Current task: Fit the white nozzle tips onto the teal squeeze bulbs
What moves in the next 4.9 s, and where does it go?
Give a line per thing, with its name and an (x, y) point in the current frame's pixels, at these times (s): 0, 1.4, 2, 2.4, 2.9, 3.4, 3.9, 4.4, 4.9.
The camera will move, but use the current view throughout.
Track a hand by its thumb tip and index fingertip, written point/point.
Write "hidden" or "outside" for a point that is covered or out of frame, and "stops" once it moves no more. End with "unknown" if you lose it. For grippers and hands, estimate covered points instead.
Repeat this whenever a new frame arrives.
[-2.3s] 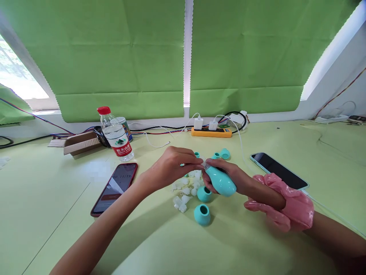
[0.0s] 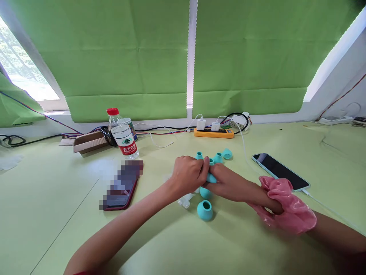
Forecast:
teal squeeze bulb: (210, 176) (238, 165) (245, 175) hidden hidden hidden hidden (252, 181) (252, 181)
teal squeeze bulb: (205, 192) (205, 192) (205, 192) (205, 192) (205, 192) (205, 192) (205, 192) (205, 202) (208, 214)
left hand: (210, 161)/(198, 178) (196, 197)/(200, 183) (200, 203)/(200, 183) (214, 216)/(216, 197) (214, 222)/(219, 198) (214, 223)/(219, 207) (214, 226)/(221, 209) (212, 218)/(214, 200) (210, 215)/(213, 199)
right hand: (200, 182)/(205, 187) (233, 165)/(234, 164) (229, 170)/(232, 159) (221, 173)/(219, 168) (222, 171)/(221, 165) (224, 171)/(223, 170) (223, 173)/(221, 171) (213, 207)/(211, 190) (210, 216)/(212, 207)

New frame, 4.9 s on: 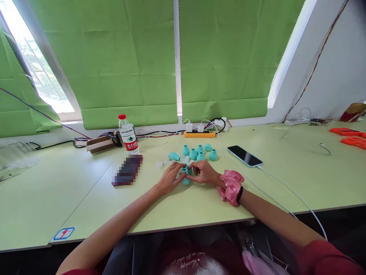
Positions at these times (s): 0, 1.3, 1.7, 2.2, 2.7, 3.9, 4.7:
teal squeeze bulb: (186, 180) (212, 159) stops
teal squeeze bulb: (184, 171) (163, 148) (163, 151) stops
teal squeeze bulb: (174, 157) (174, 157) (174, 157) (177, 151) hidden (174, 146) (174, 146)
left hand: (186, 173)/(189, 167) (164, 143)/(163, 141) (174, 153)/(178, 148) (177, 154)/(180, 146) unknown
right hand: (188, 177)/(190, 173) (210, 156)/(214, 157) (210, 157)/(214, 156) (208, 155)/(215, 155) (192, 163)/(191, 158) (186, 169)/(184, 160) (183, 168)/(182, 159)

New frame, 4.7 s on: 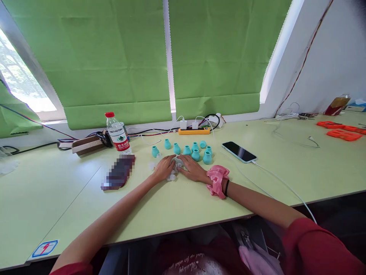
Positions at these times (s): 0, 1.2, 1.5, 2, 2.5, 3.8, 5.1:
left hand: (174, 160)/(177, 155) (173, 174)/(174, 160) (171, 168)/(174, 157) (167, 163)/(171, 156) (164, 161)/(168, 155) (173, 168)/(176, 164) (171, 167)/(174, 161)
right hand: (178, 168)/(176, 158) (174, 176)/(174, 161) (173, 169)/(173, 159) (173, 171)/(172, 163) (174, 169)/(175, 161) (175, 167)/(176, 163) (179, 163)/(176, 159)

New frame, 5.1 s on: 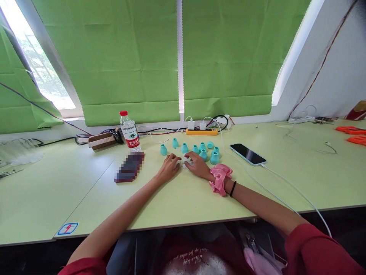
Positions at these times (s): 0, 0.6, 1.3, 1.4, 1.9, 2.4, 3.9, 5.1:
left hand: (179, 164)/(181, 159) (177, 163)/(181, 159) (175, 166)/(175, 166) (175, 165)/(176, 166) (177, 163)/(177, 164) (174, 168)/(174, 169) (179, 165)/(179, 162) (180, 166)/(181, 163)
right hand: (187, 161)/(184, 157) (184, 164)/(184, 162) (184, 163)/(182, 160) (184, 164)/(181, 158) (183, 169)/(181, 165) (179, 173)/(176, 165) (185, 167)/(182, 171) (184, 169)/(181, 166)

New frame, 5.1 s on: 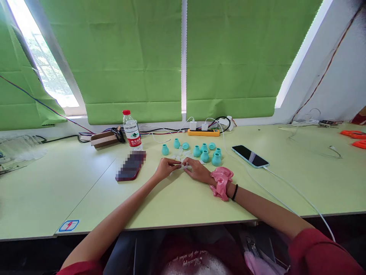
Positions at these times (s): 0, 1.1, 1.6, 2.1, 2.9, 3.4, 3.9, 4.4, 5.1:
right hand: (186, 169)/(183, 166) (184, 168)/(182, 162) (183, 167)/(181, 162) (183, 168)/(182, 162) (183, 168)/(181, 163) (183, 168)/(182, 163) (183, 168)/(181, 164) (186, 165)/(182, 164) (212, 153)/(219, 152)

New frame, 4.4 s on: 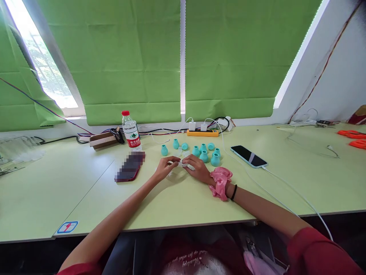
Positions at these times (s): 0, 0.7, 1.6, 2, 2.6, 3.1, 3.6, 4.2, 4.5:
teal squeeze bulb: (215, 160) (215, 161) (199, 167) (199, 170) (200, 170) (209, 158) (209, 159) (203, 168) (201, 171)
white nozzle tip: hidden (178, 164) (188, 167) (191, 169) (193, 170) (202, 157) (201, 158) (195, 168) (193, 170)
left hand: (178, 163)/(182, 161) (182, 167)/(180, 165) (187, 172)/(189, 168) (189, 172)/(192, 170) (194, 175)/(197, 168) (188, 166)/(195, 160) (198, 163)/(196, 162) (190, 172)/(190, 165) (189, 174)/(191, 169)
right hand: (185, 166)/(181, 165) (211, 153)/(218, 152) (198, 171)/(195, 165) (199, 173)/(196, 169) (199, 176)/(200, 175) (205, 161)/(208, 161) (205, 162)/(207, 162) (201, 171)/(201, 170) (200, 175)/(201, 174)

